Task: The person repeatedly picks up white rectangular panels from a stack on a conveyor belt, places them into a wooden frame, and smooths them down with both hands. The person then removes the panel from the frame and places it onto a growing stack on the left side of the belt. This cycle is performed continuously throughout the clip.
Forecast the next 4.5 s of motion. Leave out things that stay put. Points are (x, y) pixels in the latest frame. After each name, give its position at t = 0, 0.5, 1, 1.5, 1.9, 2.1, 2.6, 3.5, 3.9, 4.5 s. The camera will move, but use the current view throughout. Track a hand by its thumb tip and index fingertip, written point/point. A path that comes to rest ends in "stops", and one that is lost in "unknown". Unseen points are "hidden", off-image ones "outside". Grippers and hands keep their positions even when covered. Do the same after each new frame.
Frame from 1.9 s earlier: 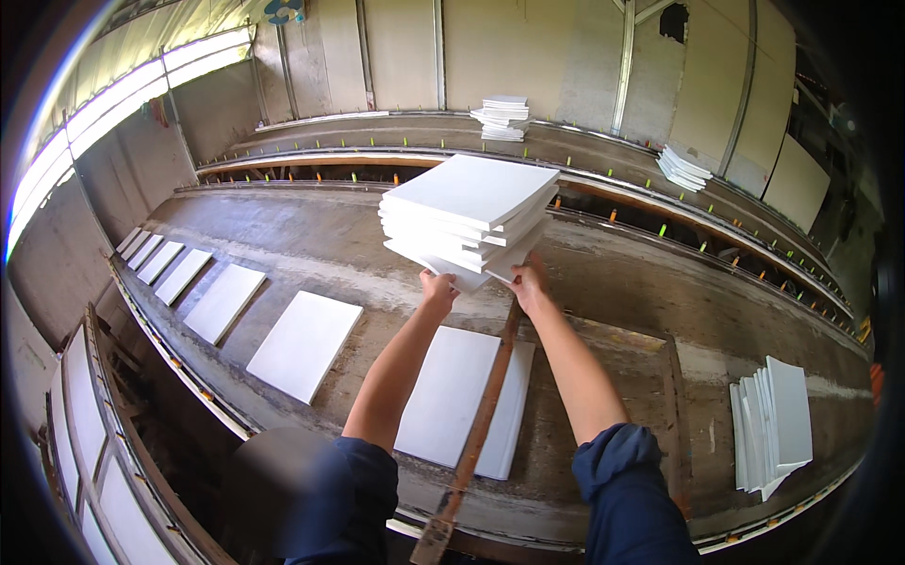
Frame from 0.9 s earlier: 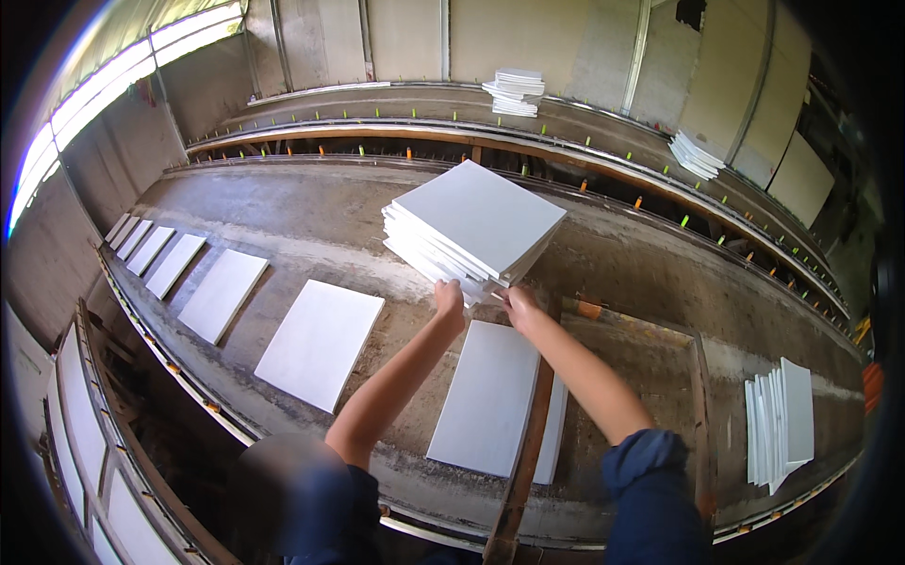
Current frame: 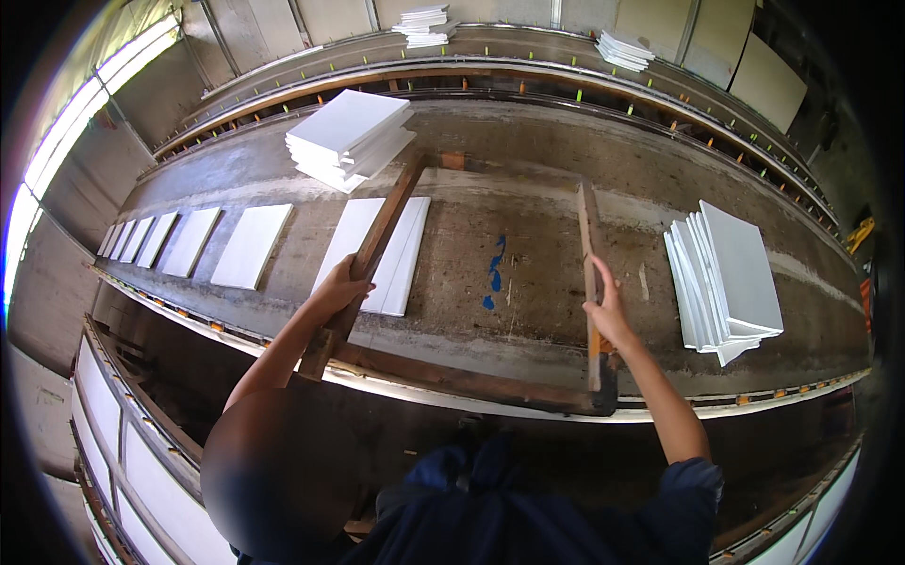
wooden frame: (478, 275) (540, 257) (545, 268) (570, 276) stops
white rectangular panel: hidden hidden hidden hidden hidden hidden (749, 264) (761, 255) (722, 177) (571, 164)
left hand: (376, 282)/(367, 262) (454, 284)/(437, 248) (459, 272)/(449, 231) (481, 289)/(477, 245) (478, 293)/(461, 247) (473, 295)/(461, 250) (627, 262)/(623, 219) (722, 280)/(709, 246) (668, 219)/(645, 199) (547, 212)/(536, 206)
right hand: (588, 301)/(595, 253) (631, 287)/(636, 250) (632, 283)/(653, 262) (651, 292)/(669, 272) (653, 296)/(671, 277) (652, 297)/(670, 277) (705, 302)/(709, 284) (780, 288)/(792, 274) (767, 253)/(766, 235) (624, 213)/(626, 200)

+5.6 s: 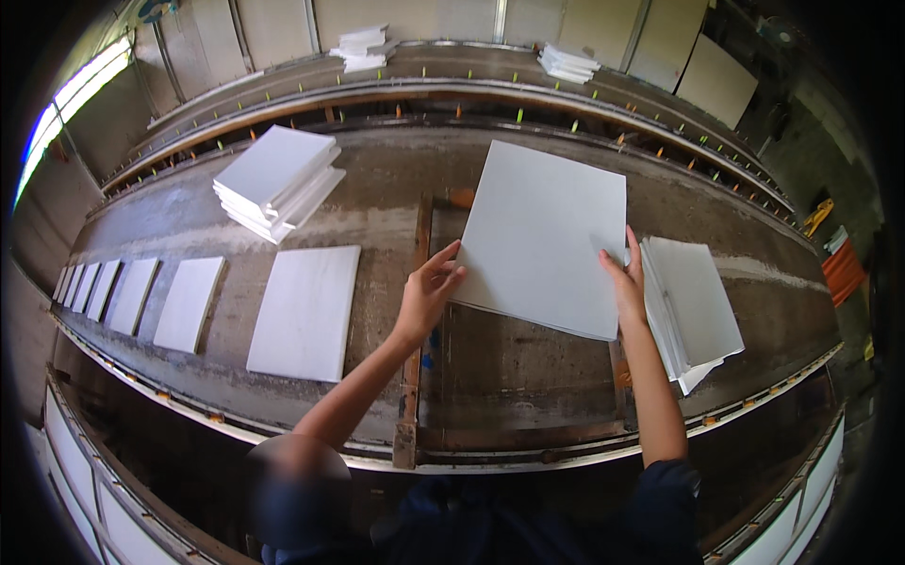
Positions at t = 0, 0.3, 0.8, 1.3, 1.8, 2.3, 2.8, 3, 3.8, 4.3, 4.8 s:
white rectangular panel: (544, 240) (523, 307) (510, 315) (509, 320) (511, 319) (508, 322) (507, 317) (506, 322) (505, 326) (507, 320) (505, 327)
left hand: (460, 268)/(456, 245) (448, 295)/(438, 277) (462, 316)/(445, 294) (470, 334)/(446, 302) (486, 341)/(443, 301) (484, 345)/(452, 303) (505, 346)/(492, 304) (495, 286)/(481, 250) (485, 279)/(447, 251) (525, 371)/(497, 318) (503, 268)/(460, 235)
right hand: (603, 255)/(620, 233) (574, 310)/(589, 279) (558, 319)/(572, 289) (554, 322)/(569, 292) (550, 318)/(571, 289) (548, 320)/(566, 297) (520, 353)/(517, 319) (505, 294)/(500, 264) (532, 275)/(547, 253) (528, 346)/(538, 314) (541, 271)/(547, 251)

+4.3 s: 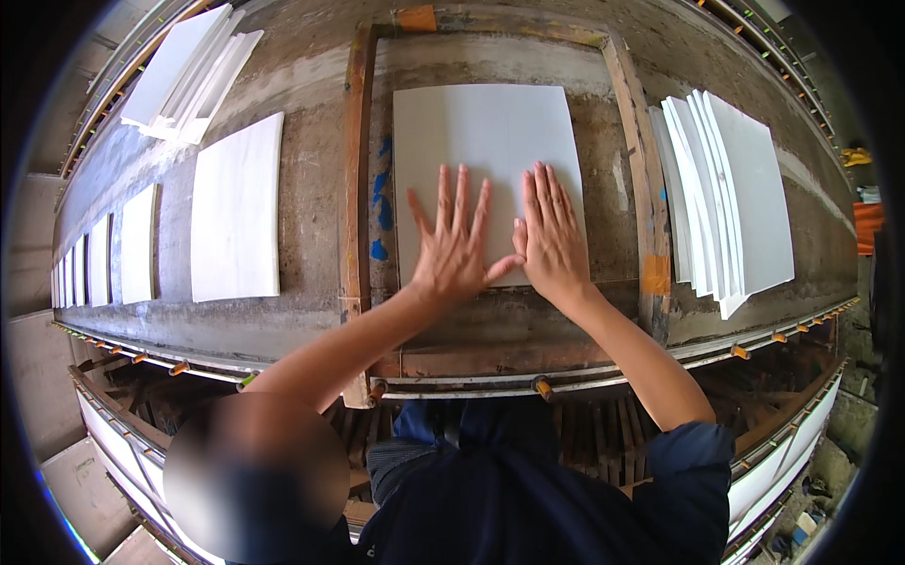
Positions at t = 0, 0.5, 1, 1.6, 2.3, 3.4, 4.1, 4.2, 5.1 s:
wooden frame: (502, 191) (502, 191) (502, 191) (502, 191) (502, 191) (502, 191) (515, 107) (561, 75) (817, 233)
left hand: (517, 254)/(476, 179) (484, 107)/(418, 69) (498, 192)/(451, 122) (513, 248)/(474, 172) (475, 225)/(420, 165) (465, 162)/(418, 113) (323, 145)/(305, 90) (331, 109)/(320, 31) (805, 184)/(810, 185)
right hand: (522, 218)/(537, 174) (541, 111)/(550, 85) (548, 156)/(573, 125) (518, 229)/(539, 168) (525, 226)/(541, 168) (545, 139)/(563, 102) (673, 152)/(711, 124) (725, 137)/(762, 112) (834, 286)/(845, 284)

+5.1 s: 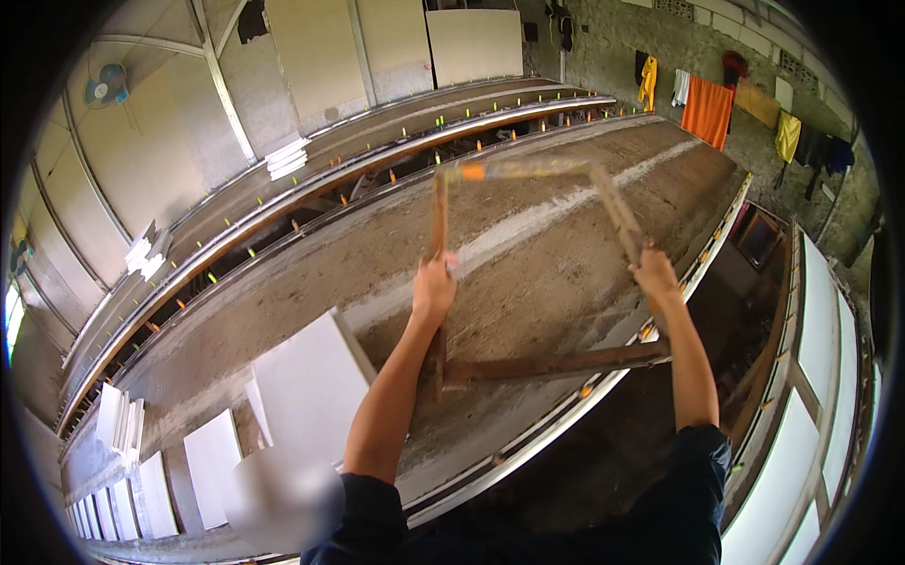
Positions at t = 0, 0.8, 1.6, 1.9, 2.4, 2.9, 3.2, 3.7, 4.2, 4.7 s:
wooden frame: (540, 271) (504, 294) (517, 279) stops
stack of white panels: (314, 395) (314, 395) (337, 401) (339, 401) (328, 399) (329, 392) (314, 386) (214, 378) (183, 362) (188, 374)
left hand: (445, 274)/(454, 265) (430, 302)/(414, 284) (300, 429)/(296, 418) (297, 420)/(294, 420) (292, 414)/(281, 415) (294, 413)/(275, 405) (282, 416)/(255, 390) (198, 420)/(187, 399) (180, 397)/(181, 392) (175, 395)/(179, 401)
right hand: (633, 269)/(650, 242) (531, 246)/(537, 220) (373, 367)/(393, 365) (381, 368)/(399, 372) (376, 367)/(384, 374) (391, 368)/(397, 371) (393, 373)/(389, 376) (260, 342)/(285, 326) (194, 325)/(217, 312) (198, 338)/(217, 335)

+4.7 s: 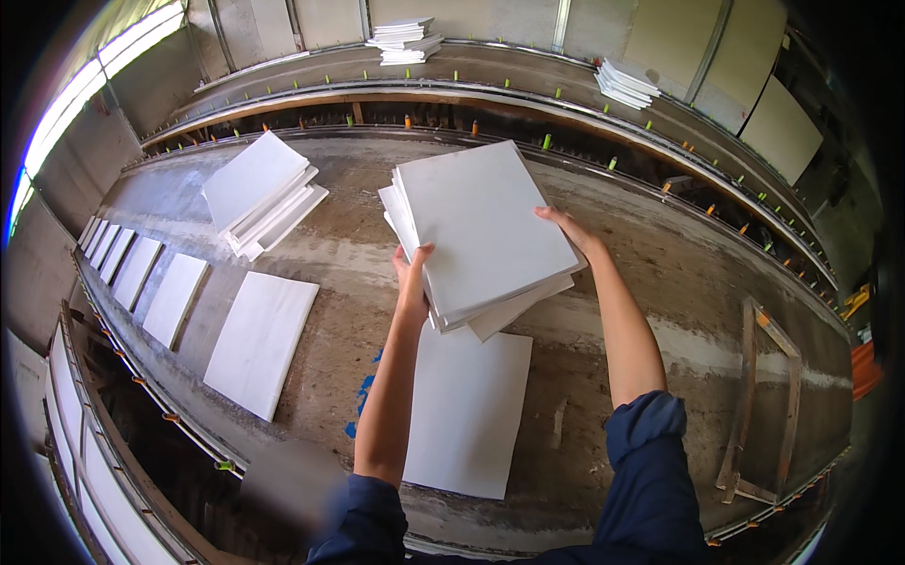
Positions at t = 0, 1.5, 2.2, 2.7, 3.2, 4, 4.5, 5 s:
wooden frame: (766, 403) (757, 419) (771, 411) (676, 403) (644, 413) (642, 430) (655, 443) (655, 443)
left hand: (432, 247)/(407, 244) (730, 442)/(715, 409) (711, 446)/(717, 410) (577, 478)/(571, 434) (553, 461)/(539, 420) (553, 472)/(547, 431) (560, 484)/(534, 445) (415, 321)/(411, 300)
right hand: (539, 213)/(533, 216) (772, 465)/(783, 457) (796, 458)/(802, 455) (729, 448)/(740, 441) (700, 448)/(725, 422) (699, 451)/(719, 430) (705, 457)/(729, 429) (619, 340)/(621, 295)

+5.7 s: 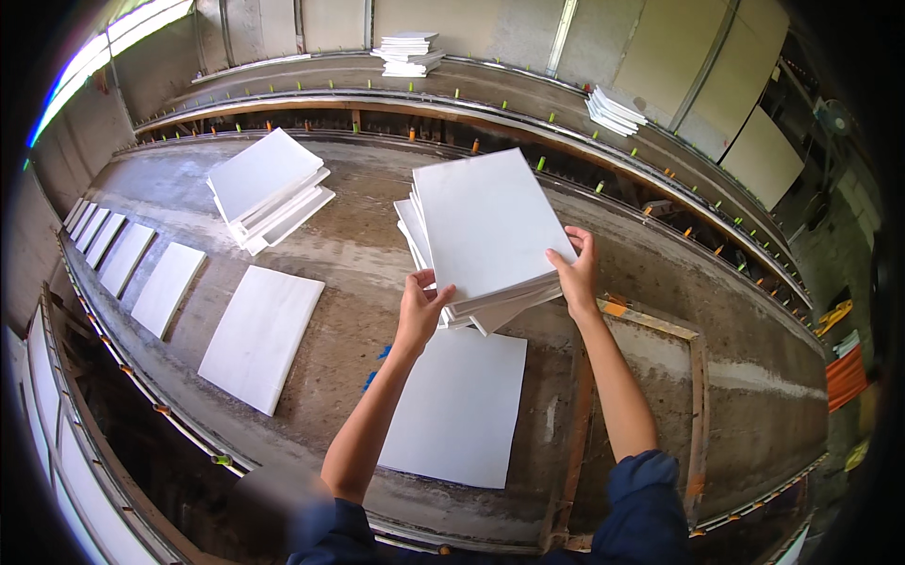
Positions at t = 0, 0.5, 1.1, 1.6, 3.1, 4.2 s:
white rectangular panel: (491, 226) (650, 313) (731, 366) (708, 391) (631, 433) (629, 433)
left hand: (454, 285)/(433, 273) (559, 384)/(552, 322) (668, 380)/(650, 361) (618, 440)/(603, 423) (586, 438)/(581, 414) (573, 440)/(580, 418)
right hand: (549, 254)/(570, 231) (684, 327)/(702, 295) (719, 438)/(716, 413) (706, 412)/(700, 393) (658, 409)/(661, 400) (650, 405)/(661, 396)

